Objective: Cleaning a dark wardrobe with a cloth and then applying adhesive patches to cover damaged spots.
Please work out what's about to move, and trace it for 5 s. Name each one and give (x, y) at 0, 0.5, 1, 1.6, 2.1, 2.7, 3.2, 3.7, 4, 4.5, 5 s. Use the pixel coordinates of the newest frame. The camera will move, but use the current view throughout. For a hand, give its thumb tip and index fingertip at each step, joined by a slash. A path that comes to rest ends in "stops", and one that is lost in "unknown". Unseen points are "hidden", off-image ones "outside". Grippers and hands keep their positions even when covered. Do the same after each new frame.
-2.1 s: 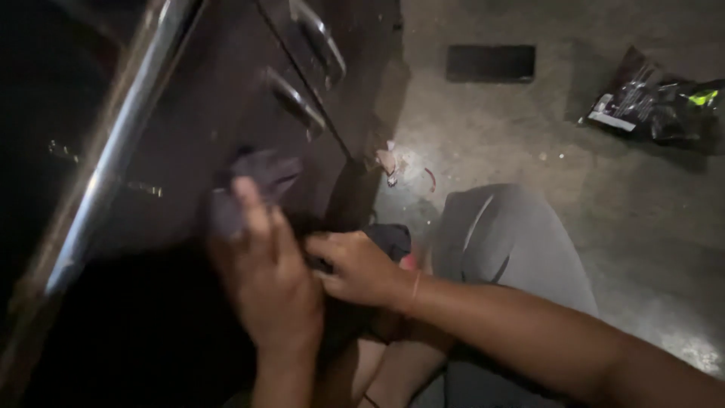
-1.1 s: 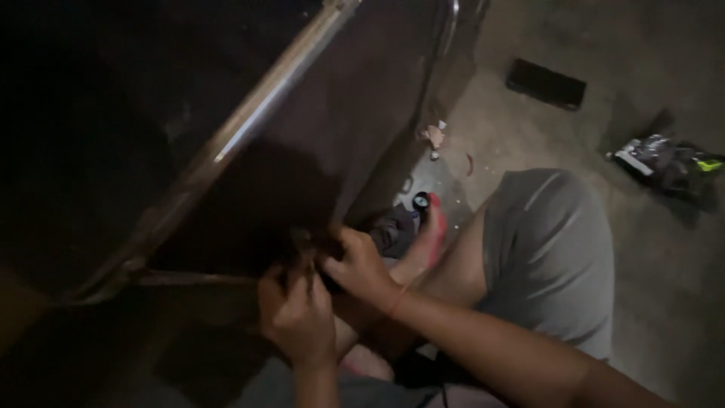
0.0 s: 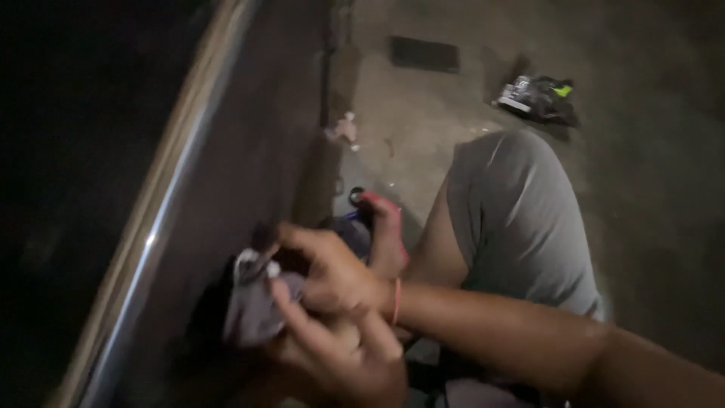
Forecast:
grey-purple cleaning cloth: (256, 300) (261, 253) (285, 226) (249, 253) (247, 237) (246, 250) (241, 243) (279, 247) (261, 245) (221, 244) (208, 248)
left hand: (335, 309)/(268, 299) (310, 284)/(282, 252) (315, 259)/(295, 226) (283, 280)/(254, 248) (273, 264)/(254, 237) (259, 265)/(249, 249) (262, 265)/(238, 252) (276, 259)/(262, 256) (260, 259)/(245, 250) (242, 256)/(238, 236) (189, 263)/(228, 250)
right hand: (273, 289)/(261, 256) (282, 254)/(272, 226) (312, 222)/(310, 198) (270, 269)/(265, 238) (269, 253)/(266, 243) (268, 259)/(264, 239) (264, 247)/(262, 248) (331, 272)/(343, 274) (330, 315)/(350, 323) (248, 236)/(268, 234) (199, 239)/(227, 233)

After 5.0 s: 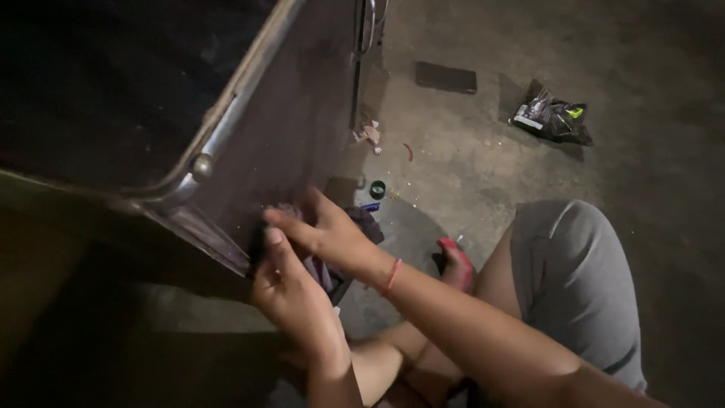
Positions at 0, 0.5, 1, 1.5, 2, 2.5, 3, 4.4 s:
grey-purple cleaning cloth: (278, 221) (273, 228) (283, 229) (285, 229) (291, 227) (283, 223) (285, 225) (291, 214)
left hand: (269, 230)/(292, 225) (269, 237)/(286, 230) (277, 240)/(296, 235) (282, 239)/(297, 237) (277, 245)/(285, 230) (273, 243)/(288, 231) (273, 243)/(284, 230) (278, 235)/(289, 221)
right hand: (272, 213)/(287, 212) (270, 211)/(274, 220) (276, 210)/(279, 225) (280, 208)/(282, 229) (270, 226)/(284, 216) (265, 225)/(278, 210) (265, 226)/(275, 213) (273, 222)/(281, 210)

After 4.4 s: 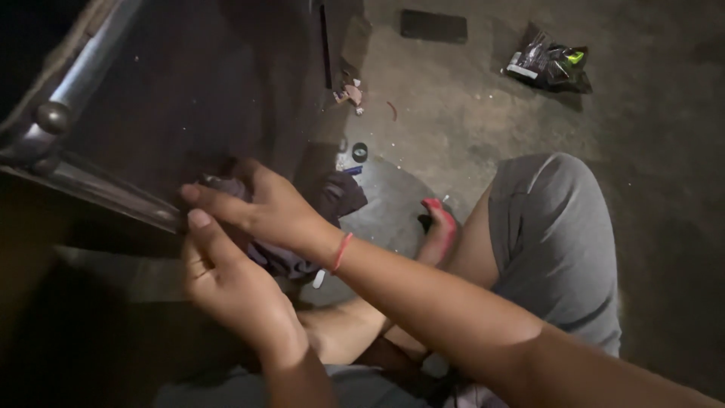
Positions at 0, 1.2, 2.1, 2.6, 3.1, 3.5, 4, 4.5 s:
grey-purple cleaning cloth: (222, 190) (245, 205) (200, 202) (234, 198) (283, 220) (295, 215) (291, 221) (294, 222)
left hand: (199, 216)/(219, 199) (228, 223)/(242, 214) (196, 228)/(223, 192) (226, 220)/(241, 194) (254, 247)/(261, 239) (260, 259)/(264, 248) (268, 255)/(268, 251) (260, 265)/(262, 259)
right hand: (198, 201)/(222, 185) (228, 210)/(246, 200) (215, 199)/(225, 186) (248, 198)/(251, 179) (284, 241)/(277, 228) (289, 237)/(276, 224) (289, 234)/(277, 230) (289, 238)/(273, 230)

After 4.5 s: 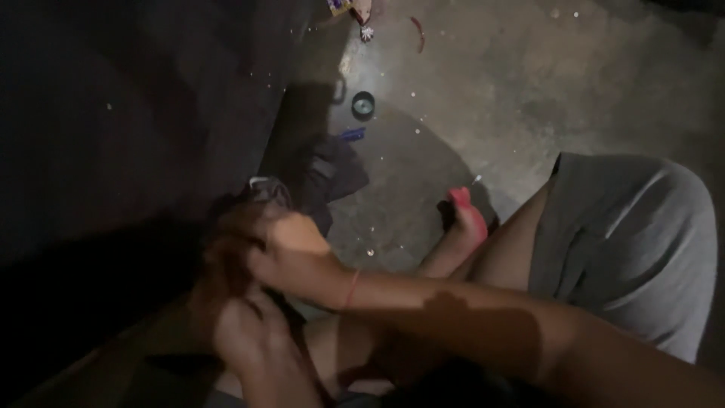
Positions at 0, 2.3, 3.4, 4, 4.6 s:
grey-purple cleaning cloth: (258, 202) (222, 144) (248, 179) (220, 169) (137, 162)
left hand: (213, 256)/(221, 241) (204, 215)/(221, 182) (230, 200)/(244, 177) (226, 197)/(229, 177) (145, 185)/(146, 161)
right hand: (242, 237)/(222, 222) (259, 196)/(264, 144) (249, 192)/(256, 167) (233, 167)/(219, 151) (142, 149)/(140, 135)

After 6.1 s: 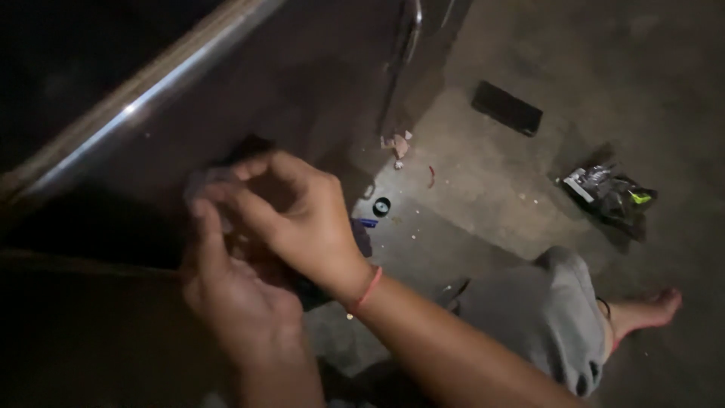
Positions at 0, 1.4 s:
grey-purple cleaning cloth: (211, 190) (269, 158)
left hand: (199, 215)/(222, 194) (255, 174)/(267, 161)
right hand: (234, 192)/(239, 180) (279, 162)/(285, 162)

